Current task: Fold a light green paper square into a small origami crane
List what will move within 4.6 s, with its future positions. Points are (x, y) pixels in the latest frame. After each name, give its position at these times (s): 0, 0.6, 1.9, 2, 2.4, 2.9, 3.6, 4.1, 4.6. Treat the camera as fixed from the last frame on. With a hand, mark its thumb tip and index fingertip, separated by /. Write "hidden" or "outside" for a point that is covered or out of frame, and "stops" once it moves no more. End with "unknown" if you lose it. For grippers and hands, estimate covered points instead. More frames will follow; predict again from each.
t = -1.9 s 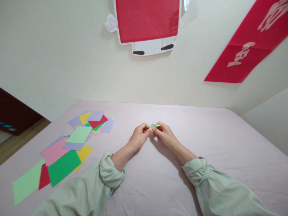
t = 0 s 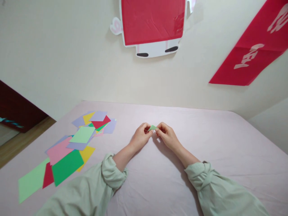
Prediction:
right hand: (156, 130)/(157, 132) (156, 128)/(159, 131) (161, 127)/(158, 125) (158, 129)/(156, 126) (158, 129)/(156, 128) (156, 130)/(156, 129) (157, 131)/(155, 131) stops

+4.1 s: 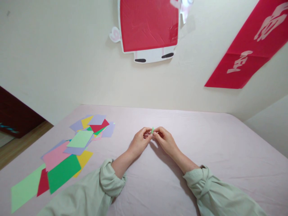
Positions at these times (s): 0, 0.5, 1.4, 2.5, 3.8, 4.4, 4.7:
left hand: (154, 134)/(153, 131) (150, 134)/(154, 132) (146, 127)/(145, 129) (149, 132)/(151, 133) (148, 134)/(148, 133) (149, 132)/(145, 131) (152, 134)/(152, 133)
right hand: (155, 133)/(153, 135) (154, 134)/(153, 135) (156, 133)/(157, 135) (153, 133)/(153, 136) (154, 134)/(155, 138) (157, 131)/(159, 133) (154, 132)/(156, 135)

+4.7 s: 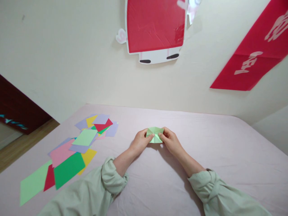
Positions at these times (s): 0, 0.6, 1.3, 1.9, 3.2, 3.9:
small light green origami paper: (155, 135) (152, 132) (152, 134) (151, 137) (158, 131) (158, 129)
left hand: (155, 135)/(155, 134) (155, 132)/(153, 132) (152, 132)/(150, 132) (152, 133)/(151, 134) (153, 138)/(157, 135) (155, 134)/(154, 134)

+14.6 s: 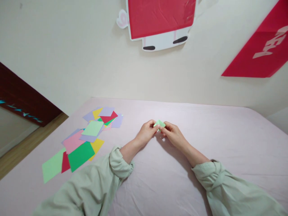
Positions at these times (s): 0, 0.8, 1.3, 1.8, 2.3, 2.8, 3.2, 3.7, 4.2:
small light green origami paper: (159, 125) (160, 125) (161, 125) (164, 129) (161, 131) stops
left hand: (162, 126)/(158, 129) (163, 127)/(158, 130) (162, 125)/(160, 129) (164, 130)/(160, 134) (157, 129)/(157, 131) (157, 137)/(163, 131) (154, 141)/(160, 134) stops
right hand: (159, 128)/(163, 133) (164, 124)/(166, 127) (165, 121)/(166, 127) (164, 122)/(165, 129) (165, 128)/(164, 130) (167, 136)/(162, 132) (165, 135)/(161, 130) (169, 135)/(163, 129) (169, 141)/(162, 135)

